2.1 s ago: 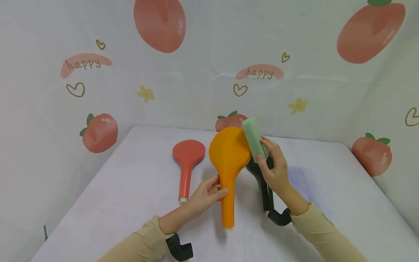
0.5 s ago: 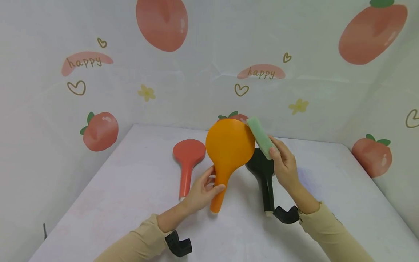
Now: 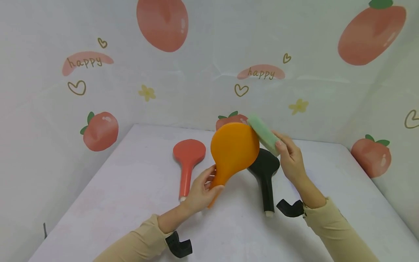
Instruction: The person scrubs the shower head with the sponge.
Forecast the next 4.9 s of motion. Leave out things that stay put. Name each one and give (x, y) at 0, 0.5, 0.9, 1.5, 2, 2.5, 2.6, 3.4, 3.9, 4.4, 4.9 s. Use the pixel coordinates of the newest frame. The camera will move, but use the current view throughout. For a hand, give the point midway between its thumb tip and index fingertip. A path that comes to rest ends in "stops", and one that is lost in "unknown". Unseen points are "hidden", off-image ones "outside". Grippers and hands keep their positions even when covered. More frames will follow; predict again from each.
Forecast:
orange shower head: (232, 157) (236, 158) (237, 160) (237, 164) (236, 162) (234, 168) (235, 166) (228, 175) (245, 154) (222, 162) (225, 159)
green sponge: (264, 135) (265, 134) (266, 135) (258, 139) (264, 139) (248, 146) (253, 143) (236, 155) (229, 165) (239, 165) (249, 161)
right hand: (274, 137) (276, 134) (274, 136) (261, 146) (264, 145) (246, 154) (249, 152) (233, 169) (227, 178) (239, 179) (247, 176)

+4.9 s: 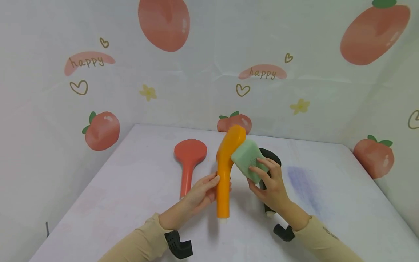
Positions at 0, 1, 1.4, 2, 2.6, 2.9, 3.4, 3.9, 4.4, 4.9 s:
orange shower head: (226, 159) (229, 178) (231, 184) (233, 180) (234, 174) (233, 180) (232, 179) (231, 178) (231, 168) (226, 169)
green sponge: (250, 161) (239, 165) (232, 168) (235, 160) (245, 148) (232, 161) (251, 146) (237, 162) (255, 150) (243, 166)
left hand: (223, 175) (233, 191) (230, 190) stops
right hand: (248, 176) (240, 180) (233, 183) (235, 173) (242, 161) (232, 174) (248, 158) (238, 176) (253, 162) (243, 179)

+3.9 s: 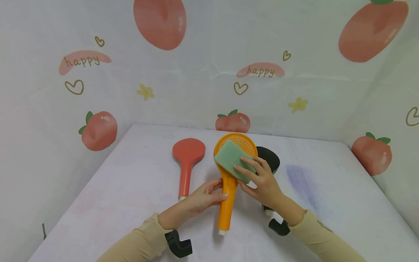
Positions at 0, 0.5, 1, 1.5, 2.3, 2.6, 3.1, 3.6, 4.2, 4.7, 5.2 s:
orange shower head: (230, 178) (229, 168) (224, 168) (227, 166) (225, 164) (224, 164) (224, 165) (222, 166) (220, 164) stops
green sponge: (235, 162) (253, 149) (241, 165) (260, 154) (247, 174) (246, 175) (246, 176) (245, 173) (234, 194) (243, 175) (236, 202)
left hand: (227, 187) (224, 185) (222, 182) (222, 183) (219, 176) (221, 175) (217, 163) (218, 167) (213, 164) (211, 162) (207, 160)
right hand: (236, 175) (251, 161) (241, 178) (259, 166) (247, 188) (247, 189) (248, 189) (245, 186) (240, 207) (246, 190) (241, 212)

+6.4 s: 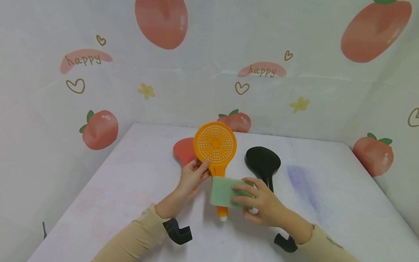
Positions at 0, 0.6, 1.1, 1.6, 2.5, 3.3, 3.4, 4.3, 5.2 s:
orange shower head: (217, 160) (212, 159) (213, 160) (209, 155) (214, 158) (214, 160) (215, 160) (219, 160) (222, 160)
green sponge: (232, 193) (238, 199) (239, 174) (236, 192) (235, 181) (232, 185) (232, 185) (236, 185) (236, 185)
left hand: (206, 159) (202, 158) (204, 160) (199, 155) (206, 158) (218, 165) (218, 165) (219, 164) (214, 163)
right hand: (238, 205) (244, 210) (241, 188) (240, 207) (236, 195) (236, 201) (236, 201) (241, 200) (239, 200)

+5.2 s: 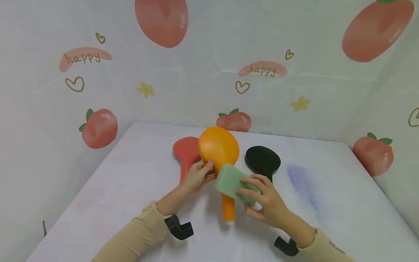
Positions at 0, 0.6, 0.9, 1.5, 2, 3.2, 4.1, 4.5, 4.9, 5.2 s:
orange shower head: (222, 159) (222, 156) (220, 160) (221, 159) (219, 159) (212, 151) (217, 154) (212, 153) (214, 151) (215, 149)
green sponge: (236, 184) (234, 180) (231, 195) (234, 183) (228, 207) (234, 197) (230, 180) (231, 197) (234, 176) (238, 168)
left hand: (215, 162) (212, 160) (208, 158) (209, 159) (207, 157) (198, 149) (204, 157) (198, 153) stops
right hand: (240, 199) (234, 195) (234, 210) (236, 197) (233, 220) (237, 212) (232, 196) (233, 209) (237, 192) (238, 181)

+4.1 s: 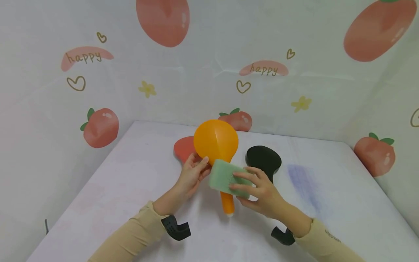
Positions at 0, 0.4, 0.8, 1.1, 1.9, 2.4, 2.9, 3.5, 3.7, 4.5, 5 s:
orange shower head: (218, 154) (213, 153) (215, 151) (215, 149) (210, 142) (204, 139) (200, 142) (202, 144) (208, 150) (223, 164) (227, 165)
green sponge: (231, 179) (231, 196) (235, 176) (238, 168) (239, 184) (245, 178) (240, 181) (259, 165) (266, 162) (278, 160) (276, 163)
left hand: (205, 156) (199, 152) (200, 153) (202, 151) (195, 144) (188, 142) (186, 142) (189, 145) (195, 151) (212, 158) (214, 158)
right hand: (232, 195) (234, 209) (237, 192) (239, 181) (240, 186) (247, 187) (241, 196) (257, 176) (267, 171) (282, 167) (277, 170)

